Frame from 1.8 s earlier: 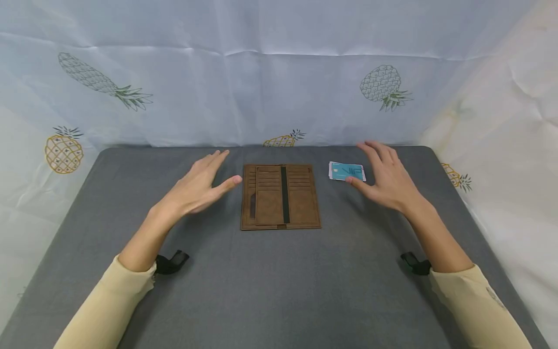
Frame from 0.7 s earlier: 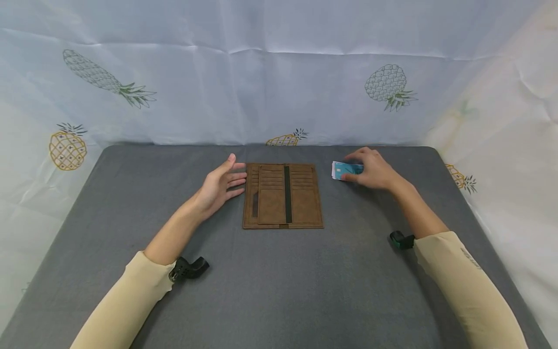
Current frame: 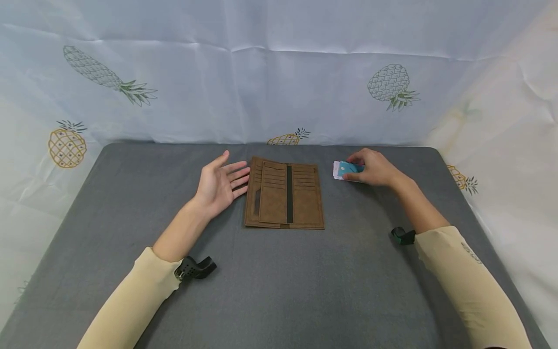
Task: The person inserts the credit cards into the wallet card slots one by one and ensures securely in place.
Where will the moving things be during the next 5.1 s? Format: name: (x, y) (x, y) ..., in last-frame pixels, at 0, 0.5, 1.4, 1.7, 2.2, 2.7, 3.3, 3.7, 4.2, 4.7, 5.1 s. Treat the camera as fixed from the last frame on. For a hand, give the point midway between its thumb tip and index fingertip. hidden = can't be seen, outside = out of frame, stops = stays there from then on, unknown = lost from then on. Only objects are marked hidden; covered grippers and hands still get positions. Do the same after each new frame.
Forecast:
blue credit card: (353, 170) (354, 171) (332, 162) (324, 162) (310, 167) (307, 171) (307, 174) (306, 177) (305, 183) (305, 187) (305, 188)
left hand: (235, 157) (243, 163) (250, 168) stops
right hand: (347, 170) (351, 164) (332, 147) (327, 147) (316, 155) (316, 161) (317, 164) (316, 168) (314, 178) (316, 184) (315, 185)

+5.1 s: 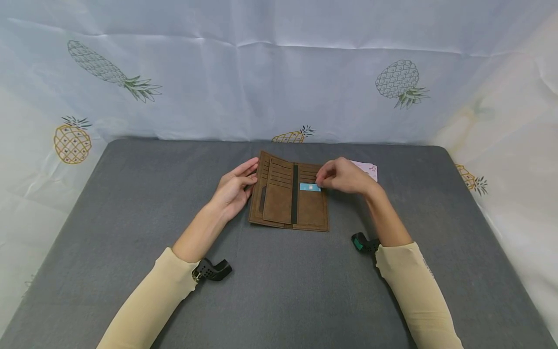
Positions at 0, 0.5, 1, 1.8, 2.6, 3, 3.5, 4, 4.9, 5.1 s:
pink floral card: (364, 171) (364, 171) (364, 171) (361, 169) (352, 161) (327, 161) (303, 168) (292, 170) (289, 175) (289, 177)
right hand: (320, 184) (322, 176) (347, 159) (359, 169) (359, 148) (335, 147) (314, 156) (305, 164) (301, 170) (300, 172)

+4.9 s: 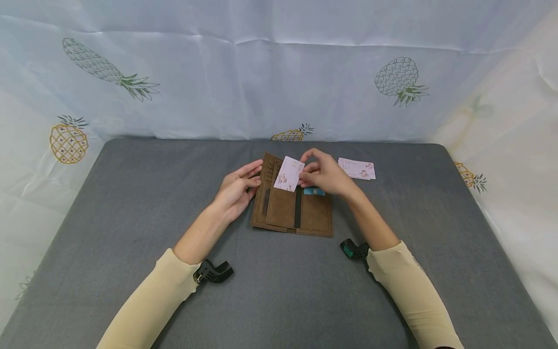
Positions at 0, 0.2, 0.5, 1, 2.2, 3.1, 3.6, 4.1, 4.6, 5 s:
pink floral card: (289, 174) (289, 175) (287, 178) (285, 185) stops
right hand: (300, 169) (299, 170) (297, 175) (294, 185) (305, 177) (352, 159) (358, 167) (359, 168) (360, 161) (350, 151)

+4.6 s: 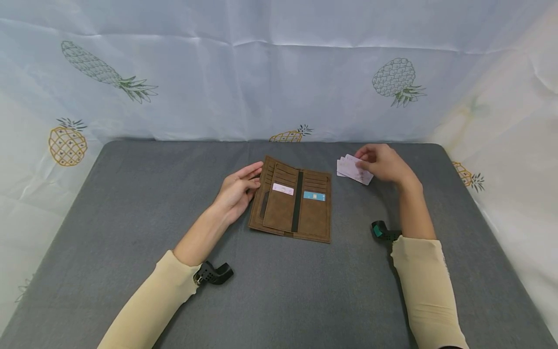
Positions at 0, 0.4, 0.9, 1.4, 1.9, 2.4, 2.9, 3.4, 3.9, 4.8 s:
pink floral card: (357, 169) (345, 164) (326, 169) (318, 174) (316, 175) (317, 177) (315, 182) (315, 186) stops
right hand: (358, 161) (349, 151) (332, 158) (323, 164) (322, 167) (322, 171) (321, 180) (321, 187) (320, 189) (323, 179)

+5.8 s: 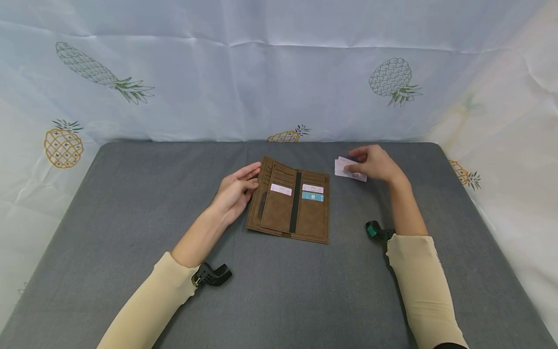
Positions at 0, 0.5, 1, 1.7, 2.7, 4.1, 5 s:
pink floral card: (351, 168) (352, 168) (353, 168) (353, 164) (326, 154) (289, 166) (287, 172)
right hand: (349, 162) (350, 166) (352, 165) (355, 156) (332, 144) (296, 157) (294, 167)

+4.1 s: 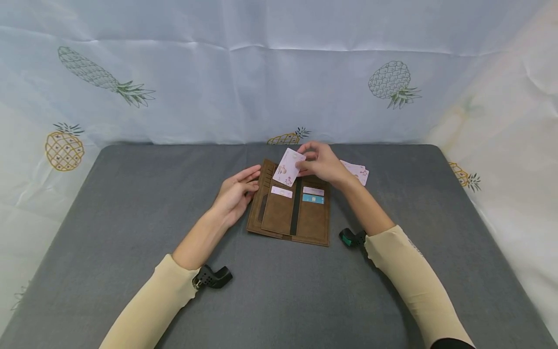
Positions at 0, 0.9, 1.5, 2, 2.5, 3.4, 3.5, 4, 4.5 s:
pink floral card: (289, 168) (288, 174) (285, 180) (284, 184) stops
right hand: (297, 159) (294, 169) (290, 177) (288, 184) (287, 185) (311, 168) (318, 165) (340, 157) (349, 168)

